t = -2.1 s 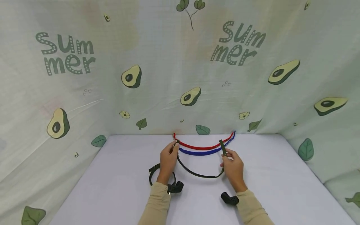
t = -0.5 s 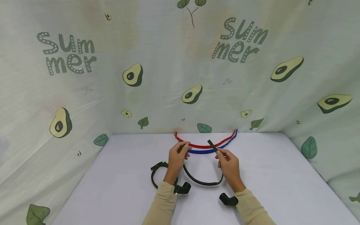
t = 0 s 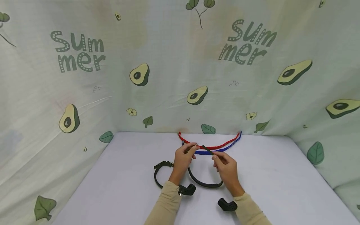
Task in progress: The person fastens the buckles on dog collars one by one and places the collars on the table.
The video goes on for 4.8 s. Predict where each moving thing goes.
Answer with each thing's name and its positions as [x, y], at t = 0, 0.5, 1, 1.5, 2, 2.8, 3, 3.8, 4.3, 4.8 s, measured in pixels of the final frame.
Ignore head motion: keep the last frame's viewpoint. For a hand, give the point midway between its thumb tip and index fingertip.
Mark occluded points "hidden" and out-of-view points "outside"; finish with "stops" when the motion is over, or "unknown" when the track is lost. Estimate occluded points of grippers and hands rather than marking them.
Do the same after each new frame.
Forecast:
dark green dog collar: [206, 185] [205, 183] [207, 183] [208, 182] [209, 176] [209, 177] [209, 176] [208, 173] [208, 173] [211, 177]
left hand: [198, 146] [203, 149] [207, 150] [208, 149] [206, 146] [208, 149] [211, 153] [209, 149] [210, 149] [213, 150]
right hand: [215, 156] [212, 157] [213, 156] [212, 154] [212, 156] [216, 154] [217, 152] [220, 145] [221, 145] [221, 149]

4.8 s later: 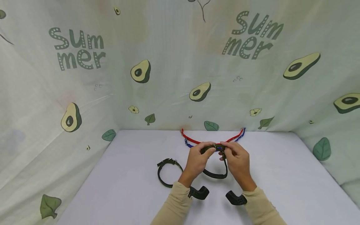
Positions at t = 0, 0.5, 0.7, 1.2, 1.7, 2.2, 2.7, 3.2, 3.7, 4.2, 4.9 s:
left hand: [217, 148] [213, 146] [216, 148] [208, 142] [215, 148] [220, 150] [221, 150] [222, 149] [220, 149] [223, 150] [218, 148]
right hand: [226, 147] [221, 148] [218, 149] [218, 150] [221, 148] [224, 147] [226, 146] [227, 145] [226, 144] [227, 145] [223, 147]

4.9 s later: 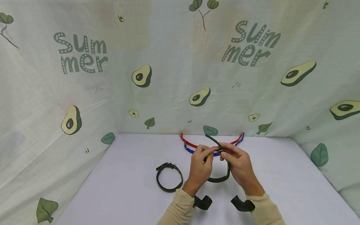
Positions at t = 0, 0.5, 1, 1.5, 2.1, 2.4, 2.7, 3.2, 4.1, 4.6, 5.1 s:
dark green dog collar: [218, 180] [215, 179] [214, 178] [212, 179] [212, 175] [212, 176] [209, 176] [211, 178] [211, 180] [211, 182] [212, 182]

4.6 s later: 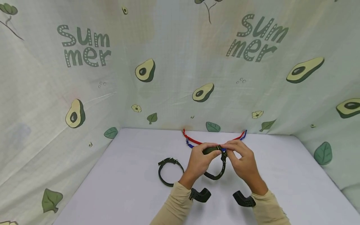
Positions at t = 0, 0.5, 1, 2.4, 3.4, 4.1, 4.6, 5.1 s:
dark green dog collar: [214, 178] [215, 178] [215, 178] [204, 177] [205, 183] [203, 183] [204, 186] [203, 188]
left hand: [222, 150] [223, 151] [221, 152] [198, 150] [196, 163] [193, 167] [193, 170] [193, 174]
right hand: [227, 149] [227, 151] [223, 154] [213, 165] [219, 163] [217, 167] [217, 172] [217, 174]

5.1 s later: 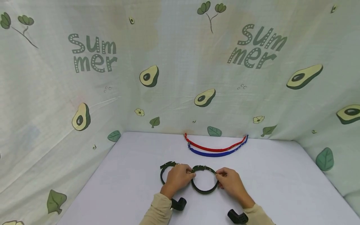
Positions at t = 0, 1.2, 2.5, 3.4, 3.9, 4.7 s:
blue dog collar: [217, 155] [217, 155] [217, 155] [216, 154] [217, 157] [221, 163]
left hand: [195, 177] [193, 169] [197, 152] stops
right hand: [218, 178] [226, 171] [238, 148] [241, 148] [243, 151] [250, 151]

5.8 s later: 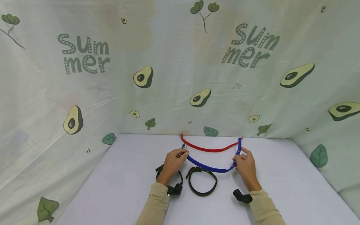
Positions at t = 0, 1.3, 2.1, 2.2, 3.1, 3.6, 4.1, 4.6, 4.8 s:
blue dog collar: [214, 169] [214, 178] [211, 184] [211, 185] [209, 190] [209, 188] [208, 187] [208, 180] [208, 181]
left hand: [189, 154] [187, 149] [189, 149] [190, 148] [200, 149] [203, 151] [206, 152] [202, 146] [201, 145]
right hand: [243, 153] [240, 153] [231, 152] [230, 150] [212, 157] [211, 158] [210, 155] [212, 158] [213, 159]

